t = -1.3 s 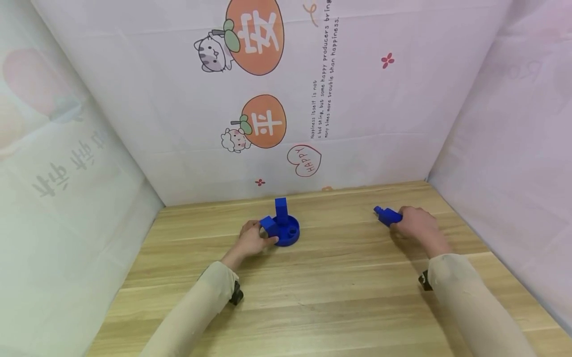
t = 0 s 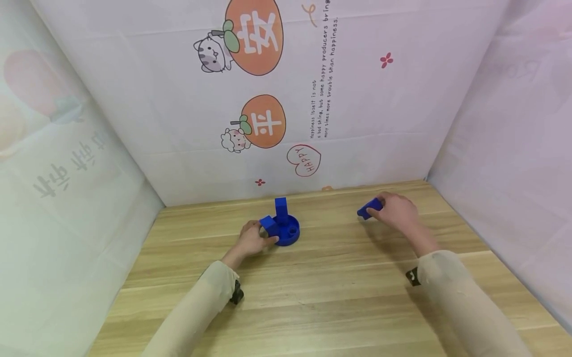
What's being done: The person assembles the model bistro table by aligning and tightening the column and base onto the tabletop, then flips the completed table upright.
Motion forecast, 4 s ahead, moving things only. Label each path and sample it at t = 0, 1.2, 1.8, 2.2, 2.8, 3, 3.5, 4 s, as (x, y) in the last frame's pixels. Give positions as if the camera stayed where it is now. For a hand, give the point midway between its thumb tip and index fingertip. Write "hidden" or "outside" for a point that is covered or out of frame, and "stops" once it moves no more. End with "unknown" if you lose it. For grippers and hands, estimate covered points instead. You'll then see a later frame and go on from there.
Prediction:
blue model table leg: (370, 208) (345, 212) (332, 212) (324, 212) (312, 214) (308, 216) (302, 217) (294, 216)
right hand: (378, 205) (352, 211) (339, 212) (331, 212) (318, 213) (314, 216) (306, 218) (297, 213)

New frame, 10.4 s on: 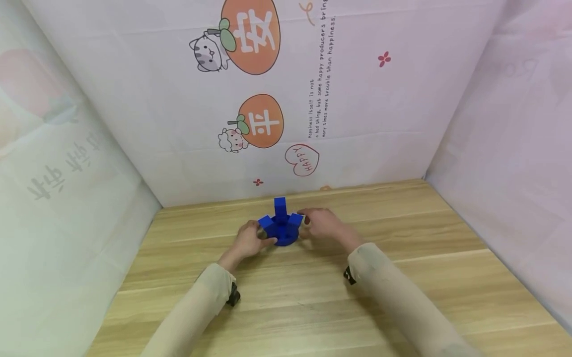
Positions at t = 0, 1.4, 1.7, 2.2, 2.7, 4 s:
blue round model tabletop with two attached legs: (283, 231) (282, 227) (282, 224) (282, 223) (283, 218) (287, 216)
blue model table leg: (294, 223) (296, 218) (297, 213) (298, 210) (298, 201) (300, 197)
left hand: (275, 231) (276, 228) (275, 226) (273, 222) (275, 220) (277, 217)

